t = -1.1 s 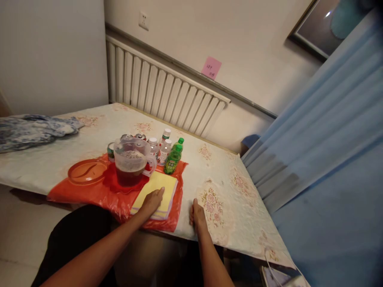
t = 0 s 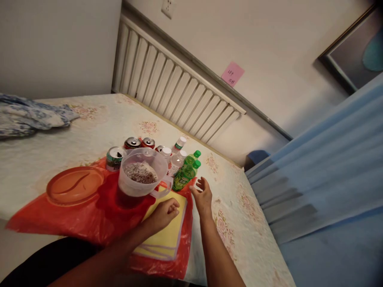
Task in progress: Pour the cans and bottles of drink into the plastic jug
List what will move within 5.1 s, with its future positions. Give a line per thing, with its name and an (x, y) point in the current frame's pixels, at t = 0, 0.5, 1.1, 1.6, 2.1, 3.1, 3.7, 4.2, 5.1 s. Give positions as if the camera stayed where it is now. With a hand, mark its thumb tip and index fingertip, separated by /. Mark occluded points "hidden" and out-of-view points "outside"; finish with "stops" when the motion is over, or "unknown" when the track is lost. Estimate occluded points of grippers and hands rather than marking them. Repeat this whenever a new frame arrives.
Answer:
green plastic drink bottle: (186, 177) (187, 175) (187, 177) (189, 193) (186, 201) (183, 207) (178, 210) stops
green bottle cap: (197, 164) (198, 164) (200, 166) (205, 179) (201, 189) (210, 192) hidden hidden hidden
left hand: (177, 212)/(178, 209) (176, 209)/(178, 199) (177, 208)/(177, 193) (179, 210)/(176, 186) (180, 213)/(181, 196) (175, 220)/(178, 200) (168, 226)/(172, 204) (167, 229)/(172, 206) (167, 229)/(172, 206)
right hand: (191, 185)/(200, 178) (185, 175)/(195, 169) (187, 176)/(194, 171) (189, 193)/(195, 184) (188, 204)/(196, 190) (209, 193)/(215, 188) (180, 219)/(181, 216) (175, 228)/(170, 219) (173, 213)/(171, 210)

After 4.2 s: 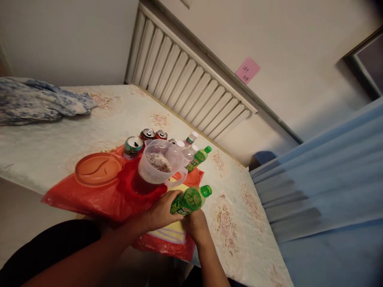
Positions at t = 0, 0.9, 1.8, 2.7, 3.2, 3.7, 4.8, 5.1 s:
green plastic drink bottle: (189, 201) (189, 200) (189, 201) (180, 214) (177, 203) hidden (163, 170) (163, 170)
clear plastic jug: (157, 166) (157, 166) (157, 166) (155, 164) (195, 156) (216, 174) (207, 182) (206, 182)
left hand: (178, 215)/(183, 195) (178, 215)/(183, 195) (177, 218)/(184, 195) (164, 235)/(177, 211) (161, 224)/(178, 196) unknown
right hand: (184, 215)/(179, 207) (182, 202)/(180, 200) unknown

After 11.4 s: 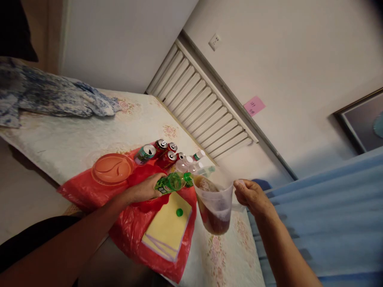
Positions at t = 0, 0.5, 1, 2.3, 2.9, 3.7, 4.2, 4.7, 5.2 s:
green plastic drink bottle: (172, 183) (172, 182) (169, 177) (144, 151) (147, 153) (171, 202) (188, 212) stops
green bottle cap: (180, 212) (180, 212) (180, 212) hidden (180, 213) (181, 214) (197, 211) (217, 206) (213, 203)
clear plastic jug: (214, 203) (213, 204) (207, 198) (166, 174) stops
left hand: (160, 194)/(169, 180) (160, 194)/(169, 181) (161, 189)/(167, 176) (147, 163)/(139, 150) (149, 167)/(141, 153) (167, 215)/(165, 195) (180, 223)/(183, 205) (184, 221)/(187, 204) (183, 221)/(187, 204)
right hand: (233, 181)/(244, 194) (233, 182)/(242, 196) (238, 186)/(239, 204) (192, 182)/(188, 194) (179, 213)/(185, 205) (181, 215)/(182, 214) (191, 216)/(191, 213) (214, 209)/(215, 202) (212, 207)/(214, 201)

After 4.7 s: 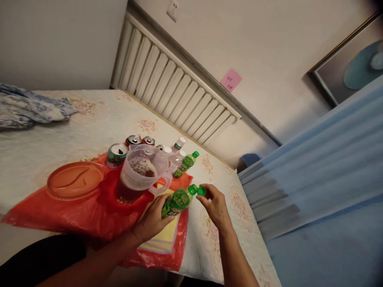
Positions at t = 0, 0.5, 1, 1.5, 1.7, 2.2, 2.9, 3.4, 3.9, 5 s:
green plastic drink bottle: (177, 202) (177, 203) (179, 202) (179, 204) (180, 203) (179, 202) (180, 202) (180, 202) (179, 200) (208, 194)
green bottle cap: (202, 191) (196, 189) (197, 191) (196, 191) (197, 190) (196, 191) (196, 191) (197, 191) (195, 186) (227, 186)
right hand: (197, 196)/(199, 188) (194, 194)/(196, 188) (193, 193)/(192, 188) (190, 195)/(193, 194) (191, 194)/(194, 189) (194, 194)/(193, 183) (192, 194)/(193, 189) (193, 195)/(194, 188) (177, 216)/(182, 195) (202, 199)/(208, 194)

